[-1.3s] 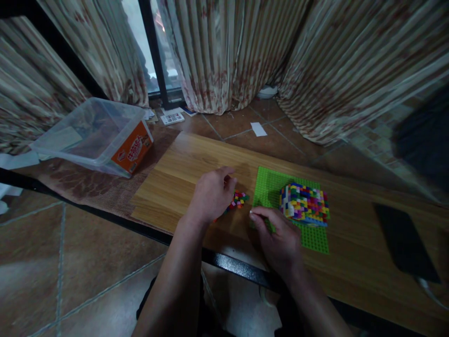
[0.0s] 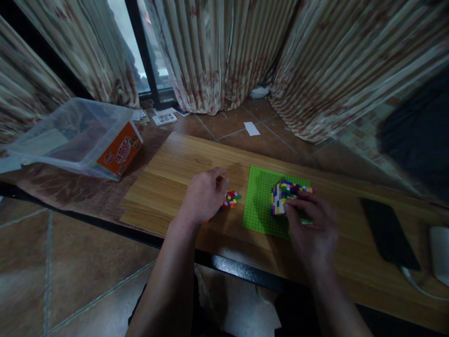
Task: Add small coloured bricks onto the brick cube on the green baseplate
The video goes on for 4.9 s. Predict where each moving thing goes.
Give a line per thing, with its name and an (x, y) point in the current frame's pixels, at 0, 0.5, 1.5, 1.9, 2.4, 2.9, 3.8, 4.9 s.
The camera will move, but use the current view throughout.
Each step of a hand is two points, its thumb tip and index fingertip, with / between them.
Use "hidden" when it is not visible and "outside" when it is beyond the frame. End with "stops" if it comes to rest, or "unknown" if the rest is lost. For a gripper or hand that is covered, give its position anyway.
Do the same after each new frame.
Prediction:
pile of small coloured bricks: (230, 199) (230, 199) (221, 200) (226, 200) (237, 210) stops
left hand: (225, 180)/(230, 175) (221, 179)/(225, 175) (205, 190)/(206, 181) (207, 188)/(210, 177) (294, 275)/(286, 289) (239, 181)/(240, 179) (281, 203)/(283, 197) (281, 204)/(282, 198)
right hand: (288, 205)/(287, 204) (306, 206)/(304, 201) (235, 207)/(221, 182) (233, 215)/(225, 188) (239, 212)/(230, 205) (246, 210)/(236, 208) (320, 216)/(313, 213) (318, 211)/(318, 209)

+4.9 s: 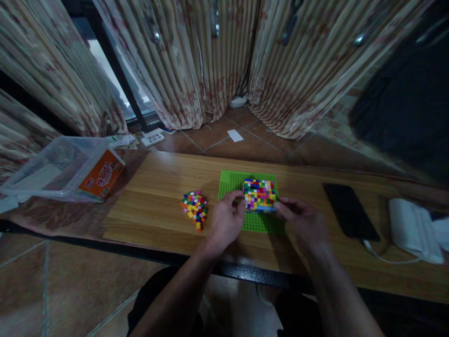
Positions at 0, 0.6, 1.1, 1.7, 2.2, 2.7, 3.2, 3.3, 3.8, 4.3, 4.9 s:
small orange brick: (199, 229) (199, 229) (199, 233) (211, 226) (275, 203) (272, 204) (272, 205) (272, 205) (272, 205) hidden hidden
left hand: (244, 201)/(246, 195) (199, 176)/(200, 174) (192, 177)/(192, 175) (192, 179)/(193, 176) (204, 180)/(203, 178) (206, 181)/(206, 179) (206, 181)/(206, 178) (206, 181)/(206, 179) (206, 181)/(207, 179) (203, 181)/(203, 178) (198, 182)/(200, 179)
right hand: (275, 202)/(279, 201) (231, 226)/(226, 226) (196, 234)/(202, 230) (209, 227)/(207, 228) (274, 207)/(275, 204) (273, 206)/(272, 204) (270, 206)/(276, 201) (271, 206)/(277, 201) (271, 206)/(277, 201) (283, 202)/(286, 200) (209, 226)/(203, 223)

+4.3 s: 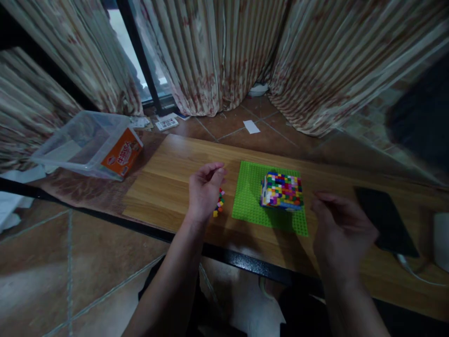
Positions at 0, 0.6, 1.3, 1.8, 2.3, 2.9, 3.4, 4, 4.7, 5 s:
small red-orange brick: hidden (220, 210) (225, 210) (268, 200) (293, 201) (296, 200) (296, 200) hidden hidden hidden
left hand: (225, 169)/(225, 166) (220, 170)/(222, 167) (217, 169)/(219, 165) (227, 171)/(225, 168) (231, 171)/(228, 168) (230, 170)/(228, 168) (230, 169)/(226, 168) (219, 169)/(221, 166) (212, 167)/(214, 166) (210, 167)/(212, 165)
right hand: (313, 201)/(318, 199) (226, 216)/(220, 212) (227, 211)/(220, 206) (272, 206)/(267, 202) (295, 204)/(292, 201) (293, 202)/(298, 196) (294, 202)/(299, 196) (250, 218)/(247, 215) (210, 215)/(217, 210) (215, 213)/(216, 211)

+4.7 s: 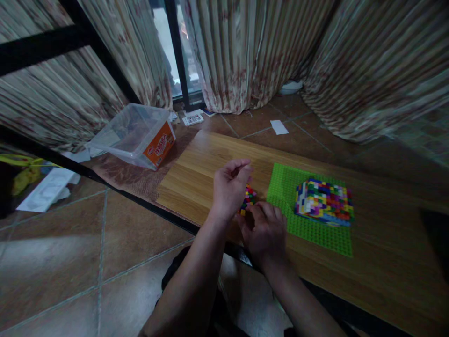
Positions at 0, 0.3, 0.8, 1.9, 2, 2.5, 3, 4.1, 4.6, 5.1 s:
small yellow brick: (243, 213) (245, 212) (270, 213) (333, 211) (336, 209) (333, 209) (331, 208) hidden hidden hidden
left hand: (251, 166)/(253, 164) (248, 165)/(250, 163) (252, 166)/(253, 164) (260, 169)/(261, 166) (261, 169)/(261, 166) (261, 169)/(262, 166) (260, 169)/(261, 166) (256, 165)/(254, 163) (249, 164)/(249, 162) (249, 164)/(249, 163)
right hand: (239, 214)/(246, 210) (245, 213)/(246, 211) (275, 217)/(270, 215) (339, 214)/(336, 211) (341, 214)/(342, 208) (339, 202)/(345, 196) (336, 202)/(343, 195) (372, 208)/(366, 201) (271, 215)/(266, 208) (259, 198)/(257, 190)

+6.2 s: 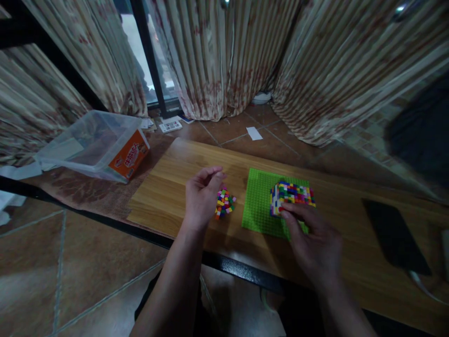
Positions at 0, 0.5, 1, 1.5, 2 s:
small red brick: (281, 210) (296, 207) (299, 206) (299, 202) hidden
left hand: (225, 172)/(224, 171) (234, 173)/(230, 172) stops
right hand: (285, 213)/(280, 208) (298, 212)/(293, 210) (297, 207)/(303, 208) (299, 207)/(308, 209) (327, 204)/(328, 206)

